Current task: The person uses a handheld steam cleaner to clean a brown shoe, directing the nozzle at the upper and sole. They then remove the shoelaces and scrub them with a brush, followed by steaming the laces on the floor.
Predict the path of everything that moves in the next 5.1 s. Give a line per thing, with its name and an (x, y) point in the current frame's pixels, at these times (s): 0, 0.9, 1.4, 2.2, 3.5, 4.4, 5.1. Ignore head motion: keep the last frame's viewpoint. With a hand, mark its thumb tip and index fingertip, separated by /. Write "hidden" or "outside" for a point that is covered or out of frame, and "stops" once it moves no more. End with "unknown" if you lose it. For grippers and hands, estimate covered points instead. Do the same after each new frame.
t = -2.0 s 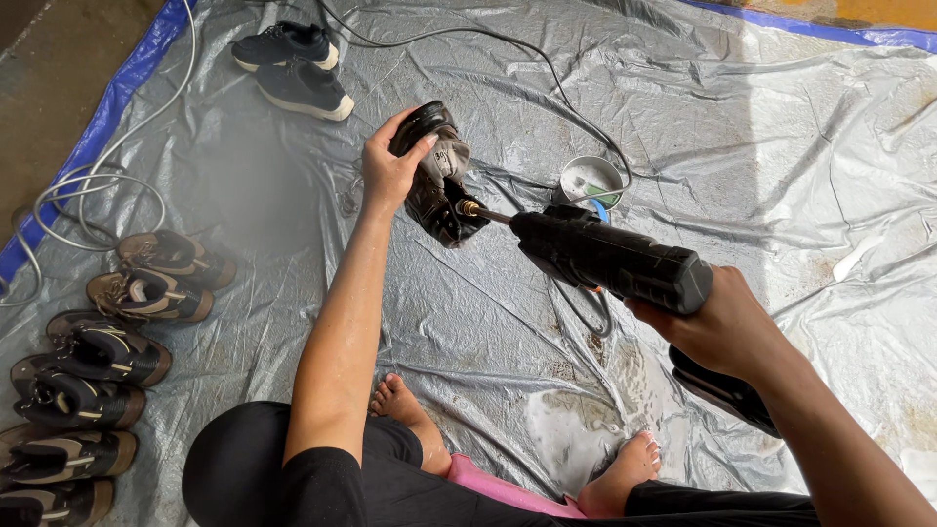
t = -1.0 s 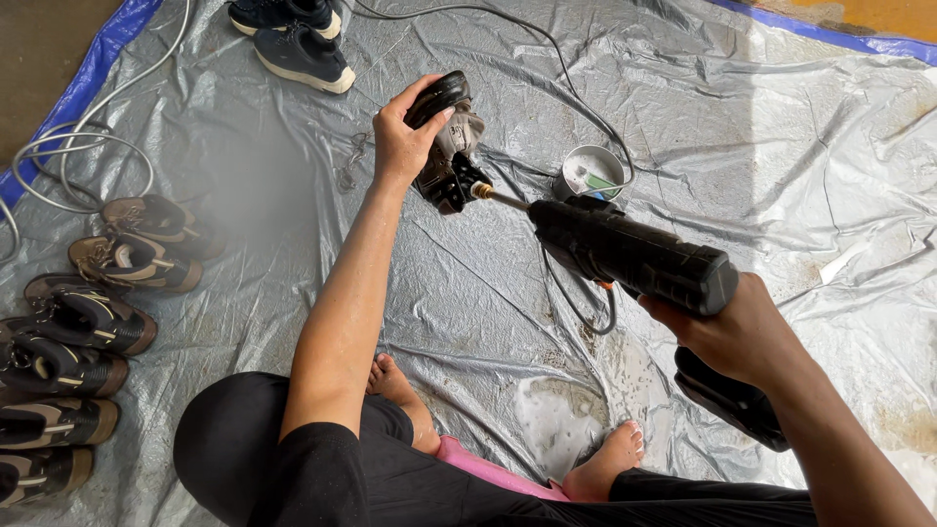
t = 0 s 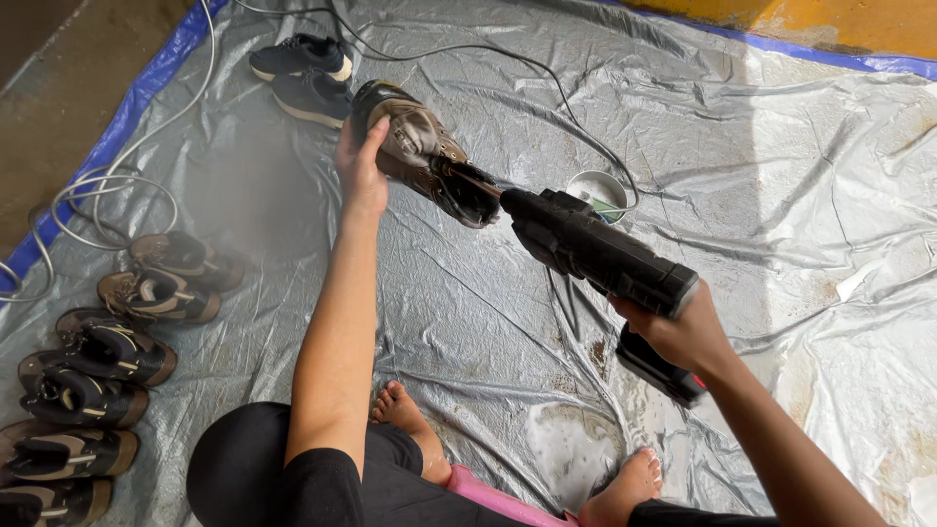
brown hiking shoe: (425, 154) (413, 160) (437, 167) (477, 180) (472, 287) (527, 197) (502, 188)
black cordless spray cleaner gun: (597, 252) (562, 270) (592, 266) (611, 285) (734, 319) stops
left hand: (392, 113)/(371, 98) (394, 127)/(374, 100) (436, 149)/(424, 108) (481, 172)/(496, 139) (463, 257)/(447, 248) (537, 242)/(525, 183) (591, 260)/(572, 231)
right hand: (609, 308)/(624, 321) (575, 317)/(584, 337) (610, 315)/(624, 319) (637, 340)/(653, 335) (728, 333)/(706, 356) (591, 185)/(578, 197) (570, 198)/(587, 194)

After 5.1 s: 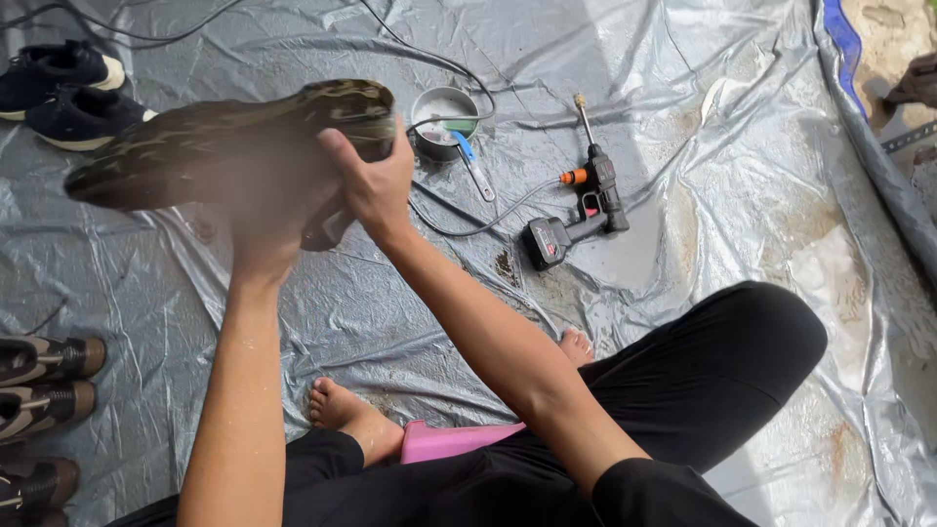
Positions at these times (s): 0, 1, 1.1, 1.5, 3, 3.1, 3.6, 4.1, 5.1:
brown hiking shoe: (234, 154) (197, 171) (211, 186) (231, 198) (401, 203) (408, 206) (398, 238) (380, 261) (398, 288)
left hand: (381, 192)/(358, 168) (307, 239)/(293, 217) (314, 248)/(301, 224) (326, 259)/(315, 234) (390, 240)/(380, 247) (376, 213)/(374, 222) (347, 233)/(350, 264) (363, 240)/(358, 256) (405, 309)/(397, 314)
right hand: (313, 136)/(348, 121) (313, 243)/(310, 228) (329, 240)/(328, 236) (331, 248)/(339, 241) (389, 218)/(410, 188) (396, 202)/(427, 187) (388, 237)/(412, 221) (364, 289)/(400, 266) (426, 329)/(421, 296)

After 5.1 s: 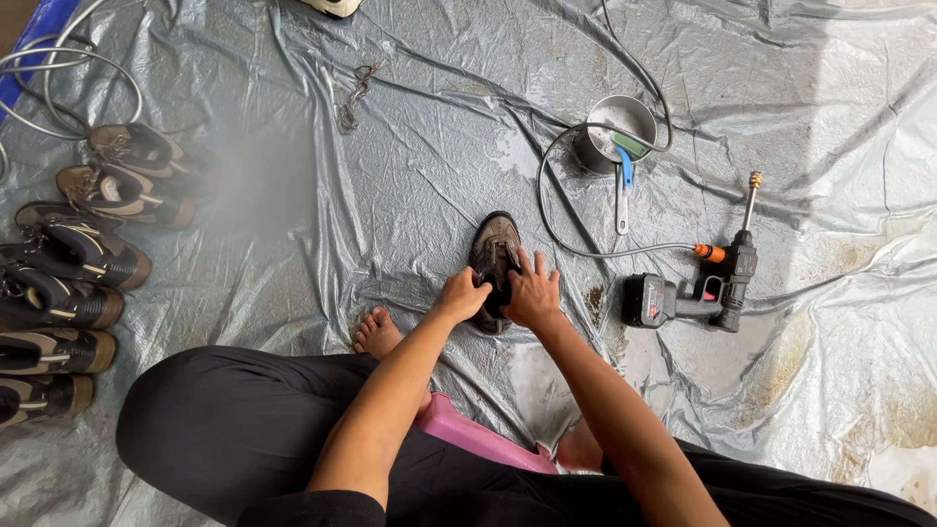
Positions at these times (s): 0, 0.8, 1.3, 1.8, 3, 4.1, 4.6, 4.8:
brown hiking shoe: (495, 268) (492, 159) (489, 39) (494, 47) stops
dark brown shoelace: (354, 98) (354, 98) (354, 98) (356, 88) (543, 145) (498, 134) (491, 259) (477, 253)
left hand: (495, 293)/(482, 291) (464, 248)/(469, 273) (473, 260)/(478, 282) (477, 259)/(479, 281) (532, 120)/(503, 149) (317, 28)/(322, 52) (537, 233)/(529, 188) (561, 211)/(552, 223)
right hand: (500, 319)/(510, 286) (512, 169)/(514, 168) (513, 32)/(518, 40) (366, 134)/(338, 125) (593, 171)/(590, 165) (625, 237)/(636, 243) (566, 199)/(574, 196) (570, 189)/(575, 181)

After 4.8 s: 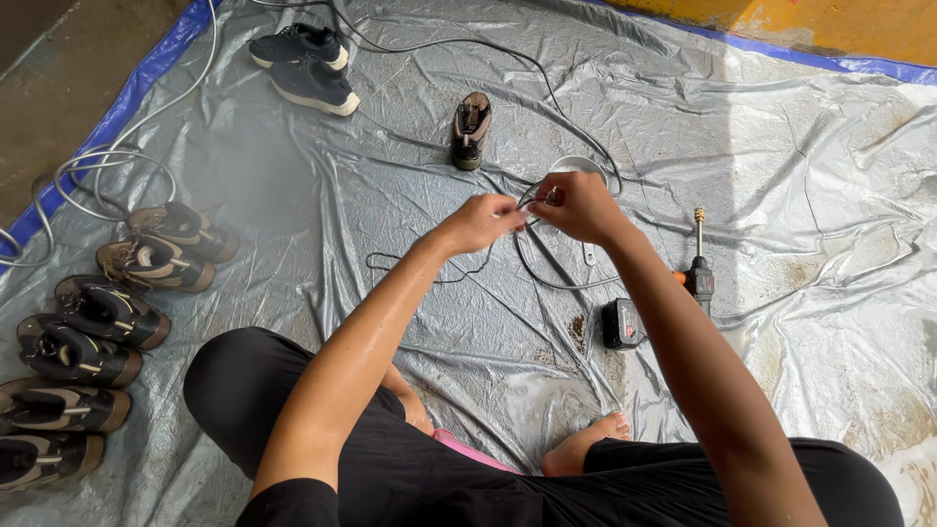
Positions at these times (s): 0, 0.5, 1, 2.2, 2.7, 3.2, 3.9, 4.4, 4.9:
dark brown shoelace: (466, 272) (493, 131) (520, 133) (499, 161) (503, 131) (502, 142) (491, 149) (469, 157) (513, 223)
left hand: (528, 230)/(523, 243) (484, 95)/(469, 126) (545, 21)/(539, 44) unknown
right hand: (534, 216)/(538, 211) (535, 222)/(535, 231) (507, 175)/(497, 202) (500, 127)/(490, 137) (497, 162)/(486, 165) (498, 164)/(488, 150) (491, 154)/(480, 140) (491, 224)/(486, 239) (506, 219)/(512, 216)

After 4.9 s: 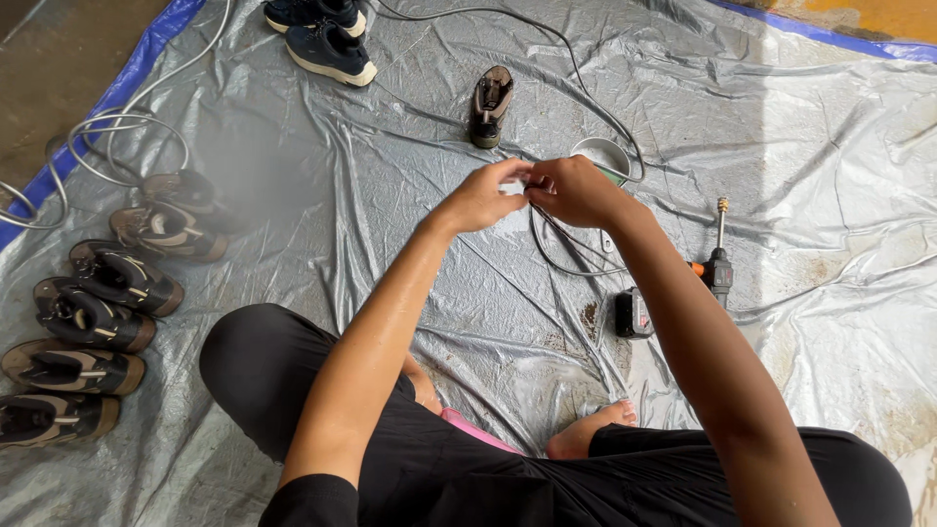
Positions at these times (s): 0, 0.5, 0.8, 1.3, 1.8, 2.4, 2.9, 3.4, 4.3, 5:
dark brown shoelace: (536, 205) (564, 190) (555, 206) (547, 168) (512, 144) (476, 221) (478, 223) (476, 222) (483, 232) (486, 235)
green scrub brush: (609, 175) (609, 175) (609, 175) (609, 175) (609, 175) (604, 173) (570, 198) (470, 264) (490, 214) (506, 190)
left hand: (534, 206)/(541, 174) (583, 210)/(579, 206) (576, 192)/(575, 183) (557, 181)/(547, 196) (492, 144)/(490, 152) (469, 267)/(463, 266) (463, 281)/(460, 276) (469, 291)/(462, 289) stops
right hand: (529, 201)/(534, 197) (573, 199)/(575, 192) (559, 187)/(562, 179) (558, 180)/(555, 149) (612, 193)/(614, 190) (610, 181)/(611, 186) (582, 213)/(586, 210) (484, 279)/(482, 272) (502, 228)/(507, 223) (511, 206)/(515, 193)

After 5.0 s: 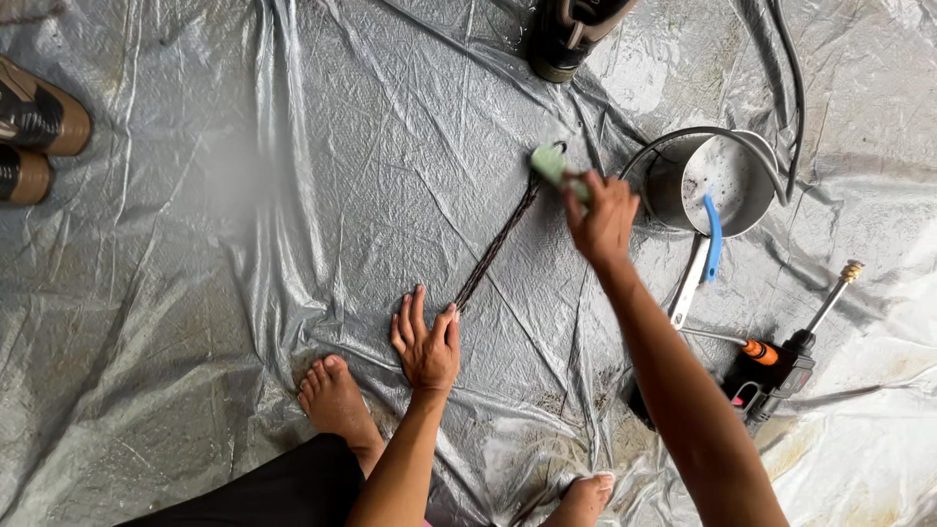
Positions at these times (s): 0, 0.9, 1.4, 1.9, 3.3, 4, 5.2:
green scrub brush: (559, 171) (581, 162) (582, 156) (572, 157) (583, 162) (643, 148) (561, 206)
right hand: (557, 197)/(572, 181) (572, 183)/(583, 178) (579, 176)/(586, 168) (572, 182)/(576, 173) (577, 210)/(584, 200) (641, 174)/(656, 155) (551, 239)/(555, 234)

